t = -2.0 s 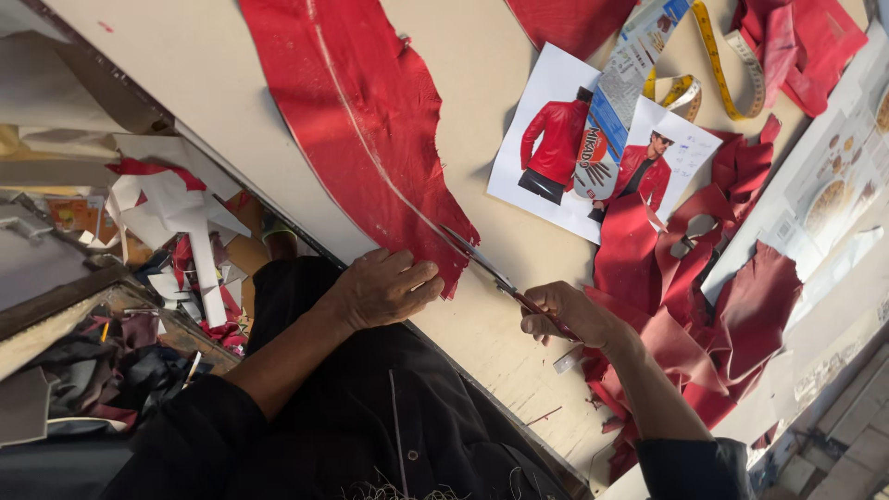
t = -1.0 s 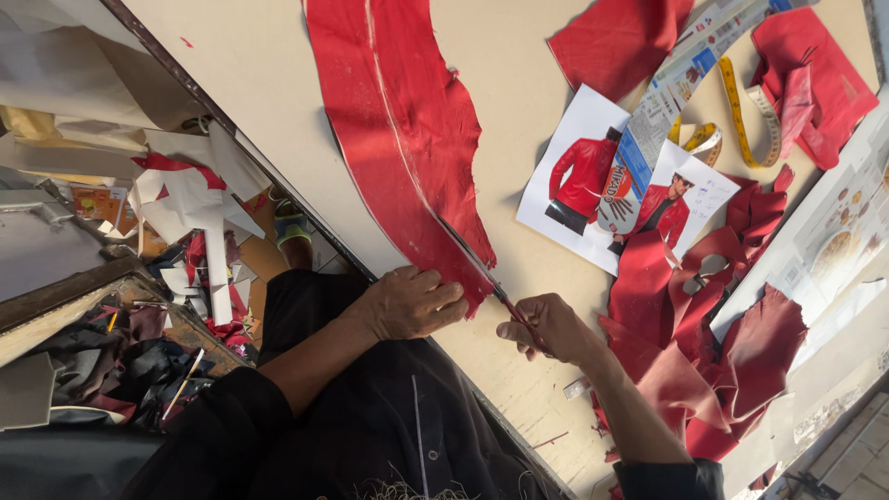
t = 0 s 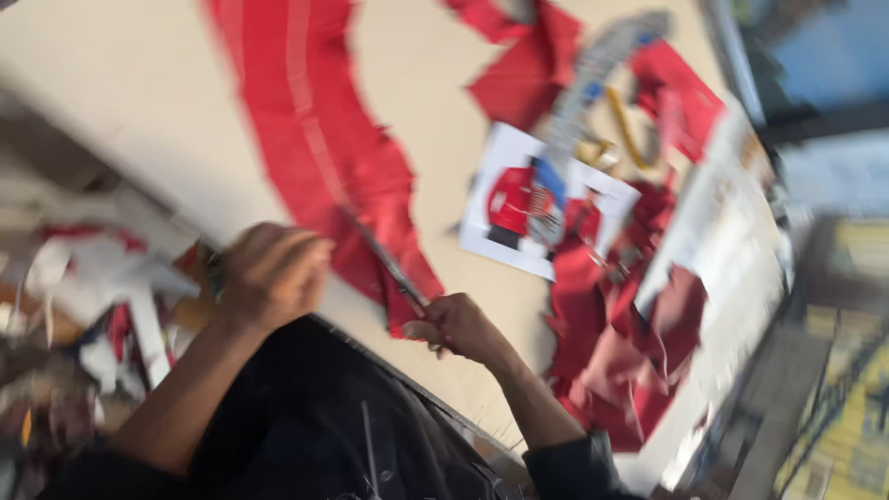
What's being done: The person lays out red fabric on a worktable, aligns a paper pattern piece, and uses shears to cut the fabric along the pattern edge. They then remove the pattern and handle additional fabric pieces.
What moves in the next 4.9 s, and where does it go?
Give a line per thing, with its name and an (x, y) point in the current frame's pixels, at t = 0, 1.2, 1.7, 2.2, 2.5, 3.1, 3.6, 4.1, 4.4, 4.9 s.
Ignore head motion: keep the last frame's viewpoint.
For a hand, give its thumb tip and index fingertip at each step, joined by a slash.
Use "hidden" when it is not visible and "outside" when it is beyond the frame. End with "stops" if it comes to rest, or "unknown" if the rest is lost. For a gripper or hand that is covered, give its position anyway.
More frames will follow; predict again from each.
red-handled shears: (408, 289) (391, 275) (381, 261) (361, 232) (355, 221) (339, 183) (322, 151) (317, 107) (312, 95) (330, 85)
curved chalk-marked red leather strip: (317, 132) (292, 101) (287, 109) (289, 109) (282, 100) (263, 82) (257, 69) (259, 67) (250, 51) (255, 72)
left hand: (322, 246)/(324, 242) (318, 236)/(326, 224) (313, 239)/(315, 236) (316, 249)/(312, 243) (313, 249)/(312, 243) (255, 130)/(264, 101) (251, 130)/(267, 103) (258, 128)/(266, 110) (254, 121)/(257, 108) (243, 124)/(252, 108)
right hand: (408, 331)/(427, 338) (388, 311)/(409, 327) (372, 294)/(392, 316) (354, 258)/(374, 294) (340, 249)/(366, 283) (327, 207)/(345, 252) (309, 168)/(316, 220) (310, 121)/(309, 174) (297, 106)/(304, 159) (331, 103)/(324, 146)

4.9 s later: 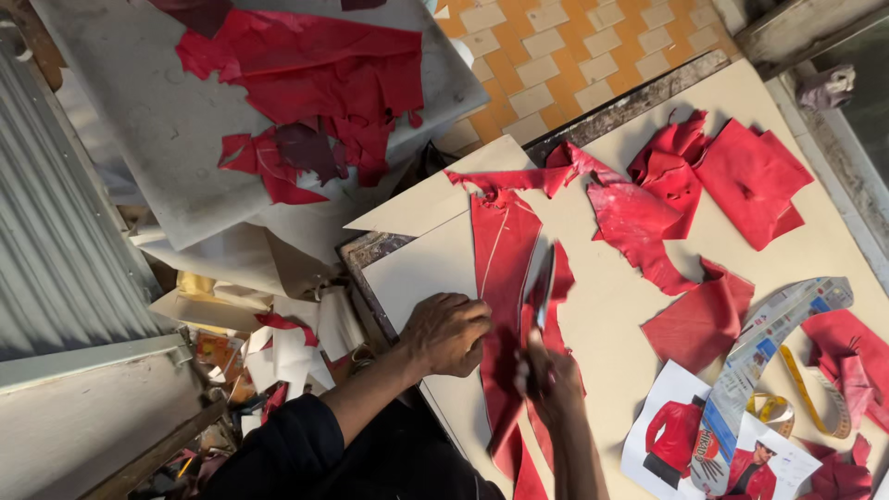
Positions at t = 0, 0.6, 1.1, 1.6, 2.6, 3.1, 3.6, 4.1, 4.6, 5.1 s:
red-handled shears: (536, 312) (584, 460) (572, 403) (574, 399) outside outside outside outside outside outside
curved chalk-marked red leather strip: (501, 312) (492, 330) (498, 390) (495, 398) (536, 148) (512, 269) (503, 296) stops
long ragged red leather offcut: (558, 292) (626, 423) outside stops
left hand: (480, 341)/(487, 330) (548, 266)/(539, 257) (537, 350)/(537, 353) (531, 352)/(530, 357) (595, 165)/(594, 128) (546, 471)/(552, 466) outside outside outside outside
right hand: (536, 327)/(519, 354) (572, 469)/(563, 488) (563, 418)/(562, 450) (560, 414)/(561, 439) outside outside outside outside outside outside

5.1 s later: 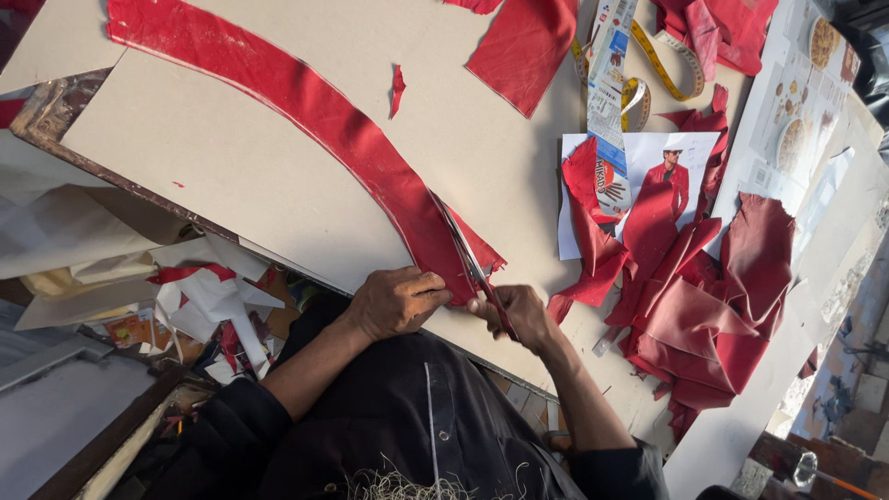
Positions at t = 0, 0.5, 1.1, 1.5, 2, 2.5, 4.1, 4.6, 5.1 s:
red-handled shears: (478, 275) (474, 263) (464, 262) (515, 299) (610, 347) (587, 327) (619, 342) stops
large ragged red leather piece: (690, 333) (690, 333) (690, 333) (690, 333) (690, 333) (690, 333) (878, 294) (859, 315) (839, 337)
left hand: (439, 300)/(445, 295) (434, 296)/(442, 292) (428, 296)/(435, 297) (409, 182)/(402, 159) (539, 372)/(571, 347) (405, 205)/(362, 173) unknown
right hand: (463, 304)/(485, 318) (465, 304)/(485, 321) (451, 289)/(475, 307) (493, 321)/(498, 331) (572, 349)/(581, 362) (567, 366)/(595, 369) outside unknown

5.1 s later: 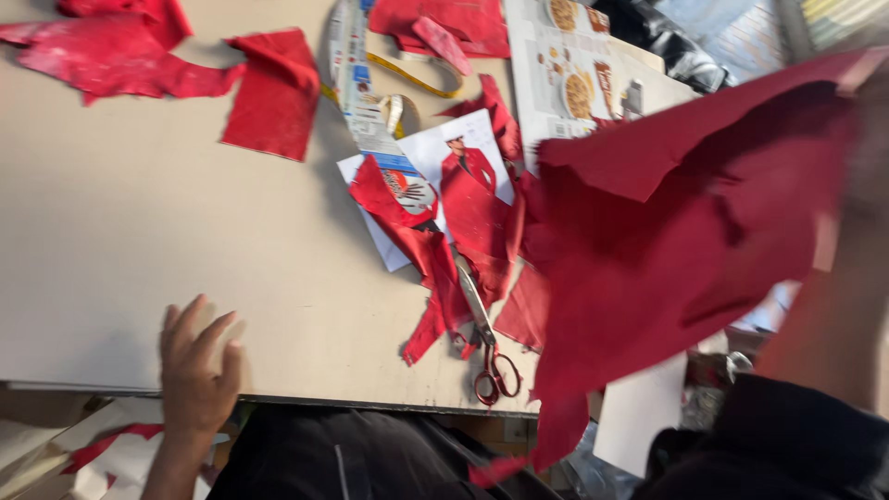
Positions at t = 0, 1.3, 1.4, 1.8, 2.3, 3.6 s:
large ragged red leather piece: (667, 236) (359, 279) (291, 282) (234, 287) (238, 195) (238, 264)
left hand: (241, 334)/(237, 306) (157, 231)/(264, 233) (66, 224)/(200, 211) outside/(23, 186) outside (84, 254)/(76, 192)
right hand: (857, 71)/(833, 62) (282, 214)/(283, 218) (231, 267)/(206, 235) (354, 360)/(381, 351) (412, 236)/(417, 229) (398, 302)/(410, 309)

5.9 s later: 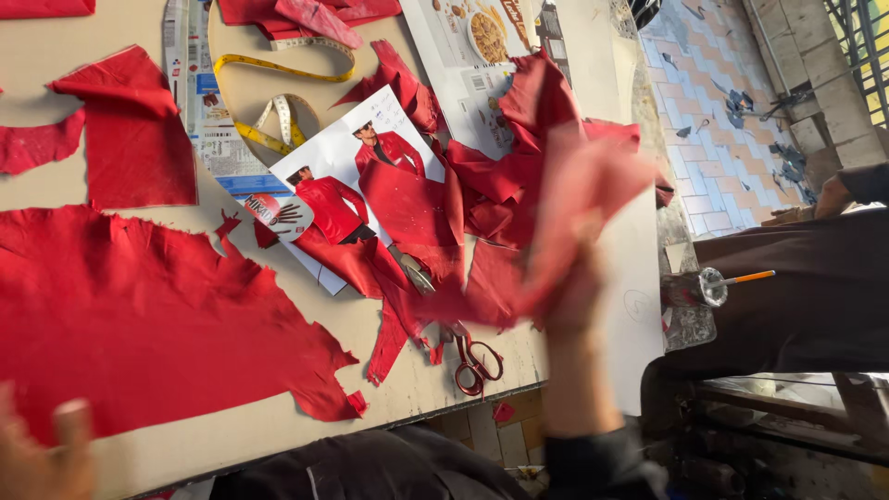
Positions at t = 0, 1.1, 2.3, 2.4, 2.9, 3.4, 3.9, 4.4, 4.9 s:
large red leather hide with chalk marks: (535, 118) (535, 118) (535, 118) (535, 118) (535, 118) (535, 118) (535, 118) (535, 118) (537, 136)
rectangular red leather panel: (576, 208) (276, 349) (221, 381) (216, 372) (175, 96) (63, 3) stops
left hand: (124, 378)/(68, 350) outside (37, 410)/(32, 425) (32, 390)/(22, 407) outside (27, 135)/outside (50, 387)/outside outside (138, 396)/(71, 358)
right hand: (579, 228)/(569, 206) (394, 331)/(392, 333) (270, 352)/(284, 332) (273, 348)/(281, 327) (276, 356)/(285, 330) (284, 357)/(288, 332) (281, 353)/(283, 330) (301, 359)/(303, 334) (503, 204)/(508, 203)

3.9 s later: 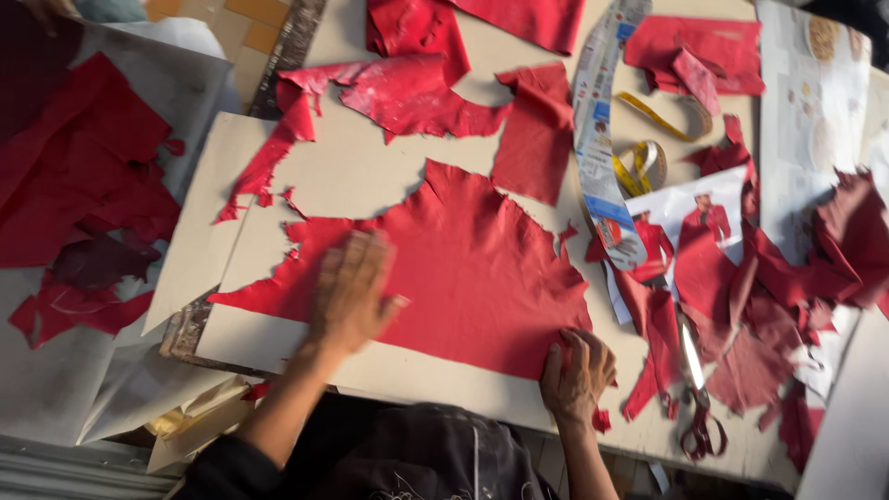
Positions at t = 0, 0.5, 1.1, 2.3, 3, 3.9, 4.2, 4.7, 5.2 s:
large ragged red leather piece: (444, 278) (444, 278) (444, 278) (444, 278) hidden (756, 342) (866, 389) stops
large red leather hide with chalk marks: (847, 236) (847, 236) (842, 255) (485, 308) (518, 289) (480, 280) (477, 286) (548, 156) (469, 234)
left hand: (409, 301)/(392, 244) (359, 291)/(331, 241) (500, 348)/(509, 310) (436, 323)/(397, 295) (344, 304)/(287, 256) (311, 230)/(303, 234) (244, 231)/(251, 237) (206, 105)/(214, 91) (286, 249)/(259, 238)
right hand: (554, 348)/(565, 331) (569, 361)/(582, 343) (814, 315)/(807, 312) (604, 330)/(605, 322) (610, 268)/(610, 266) (625, 311)/(617, 306) (694, 358)/(682, 348) (792, 345)/(789, 318) (607, 369)/(616, 357)

